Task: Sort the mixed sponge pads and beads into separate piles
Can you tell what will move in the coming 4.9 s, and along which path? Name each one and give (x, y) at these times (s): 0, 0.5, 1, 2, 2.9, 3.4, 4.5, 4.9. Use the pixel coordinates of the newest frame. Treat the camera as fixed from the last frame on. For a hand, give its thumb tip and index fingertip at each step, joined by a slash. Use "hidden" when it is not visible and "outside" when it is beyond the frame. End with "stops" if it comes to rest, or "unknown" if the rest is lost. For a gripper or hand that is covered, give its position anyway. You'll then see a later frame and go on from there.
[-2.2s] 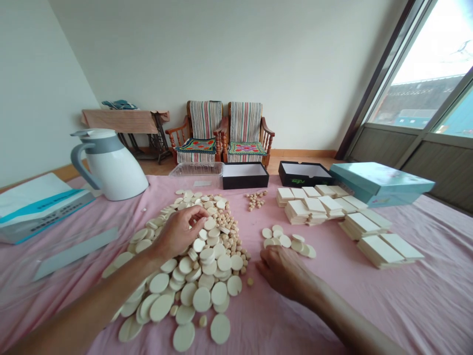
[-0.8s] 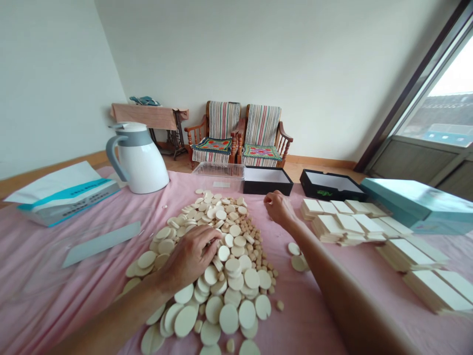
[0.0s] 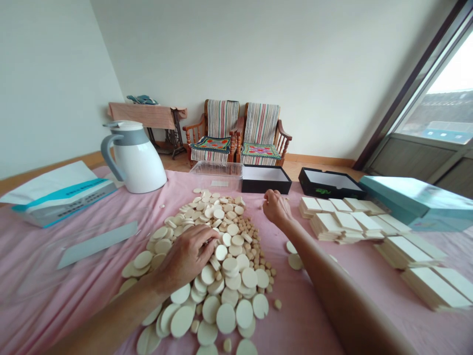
right hand: (269, 203)/(264, 200) (255, 217)/(251, 216) (259, 207)/(250, 204) (255, 214)/(251, 215) (257, 213)/(253, 209) (264, 232)/(258, 228) (268, 208)/(261, 206) (254, 224)/(251, 225)

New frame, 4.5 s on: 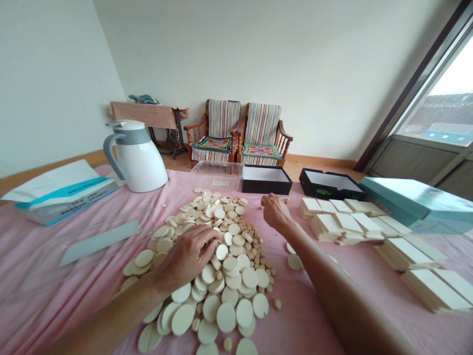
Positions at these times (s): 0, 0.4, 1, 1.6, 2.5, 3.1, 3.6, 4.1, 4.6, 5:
right hand: (268, 208)/(262, 207) (255, 225)/(252, 225) (270, 208)/(265, 206) (257, 227)/(253, 228) (260, 234)/(253, 234) (269, 208)/(264, 207) (253, 222)/(250, 221) (256, 216)/(252, 215) (267, 209)/(264, 208) (259, 231)/(253, 230)

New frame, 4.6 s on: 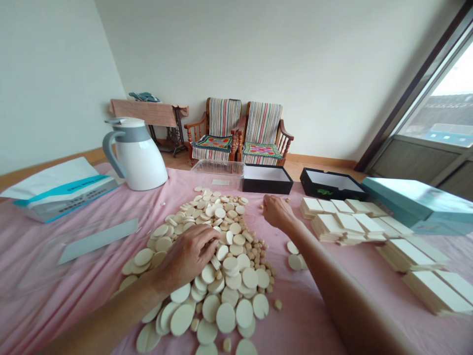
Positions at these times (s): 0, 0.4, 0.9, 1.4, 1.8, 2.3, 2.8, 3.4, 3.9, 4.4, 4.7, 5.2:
small wooden bead: hidden hidden hidden hidden (261, 243) (262, 242) (278, 209) hidden hidden hidden hidden hidden
small wooden bead: hidden hidden hidden hidden hidden hidden hidden hidden hidden (252, 238) (262, 228) (278, 204)
right hand: (267, 209)/(264, 208) (259, 231)/(253, 230) (268, 214)/(265, 212) (269, 230)/(263, 232) (271, 243)/(266, 244) (268, 246)/(262, 240) (282, 217)/(274, 211) (267, 240)/(259, 239) (268, 233)/(263, 232) (258, 243)/(255, 241) (266, 230)/(265, 231) (280, 212)/(277, 211)

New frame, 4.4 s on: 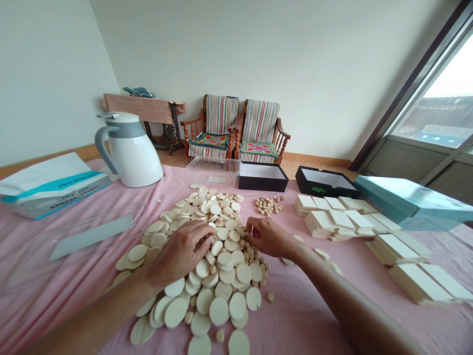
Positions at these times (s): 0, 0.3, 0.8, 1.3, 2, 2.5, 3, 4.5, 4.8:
round cream sponge pad: hidden hidden hidden (243, 232) (254, 229) (282, 227) hidden hidden hidden
small wooden bead: (246, 234) (257, 225) (272, 201) hidden hidden hidden hidden hidden hidden
left hand: (210, 236)/(216, 238) (210, 236)/(215, 238) (210, 235)/(216, 237) (210, 236)/(215, 238) (210, 236)/(215, 239) (210, 235)/(215, 239) (210, 234)/(215, 236) (217, 215)/(221, 215) (241, 198)/(242, 196)
right hand: (252, 239)/(249, 237) (260, 226)/(259, 227) (275, 209)/(272, 208) (252, 231)/(242, 229) (258, 231)/(251, 224) (288, 232)/(278, 226) (268, 241)/(256, 232) (266, 249)/(266, 260) (275, 243)/(278, 255)

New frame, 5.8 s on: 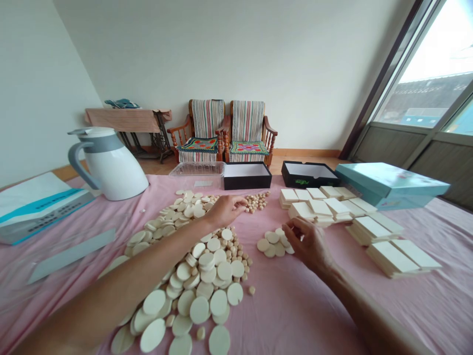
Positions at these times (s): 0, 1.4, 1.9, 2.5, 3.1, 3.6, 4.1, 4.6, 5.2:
mixed pile of round pads and beads: (188, 268) (188, 268) (188, 268) (188, 268) (188, 268) (188, 268) (179, 260) (180, 257) (187, 249)
round cream sponge pad: (241, 207) (251, 241) (251, 241) hidden hidden hidden hidden hidden hidden
round cream sponge pad: hidden hidden hidden (249, 233) (284, 275) stops
left hand: (243, 208)/(248, 206) (236, 214)/(240, 211) (240, 219)/(243, 215) (251, 238)/(257, 233) (211, 236)/(215, 234) outside/(198, 303) outside/(194, 283) (179, 288)/(191, 254) (182, 235)/(187, 212)
right hand: (284, 227)/(287, 237) (282, 229)/(284, 240) (281, 230)/(283, 240) (288, 225)/(289, 235) (284, 228)/(287, 238) (258, 265)/(254, 249) outside/(189, 278) (186, 311)/(183, 250) (180, 245)/(187, 213)

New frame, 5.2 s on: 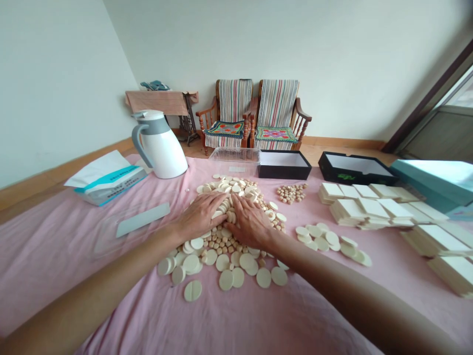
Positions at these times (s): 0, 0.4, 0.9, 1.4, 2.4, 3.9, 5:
small wooden bead: hidden hidden hidden hidden (274, 204) (305, 191) hidden
left hand: (227, 215)/(230, 195) (241, 217)/(242, 198) (287, 273)/(292, 264) (237, 218)/(242, 218) (253, 266)/(265, 236) (250, 246)/(262, 228) (249, 246)/(262, 228)
right hand: (227, 223)/(231, 195) (263, 203)/(262, 192) (294, 209)/(289, 203) (295, 216)/(289, 210) (277, 206)/(266, 197) (312, 194)/(304, 195) (295, 189)/(289, 190)

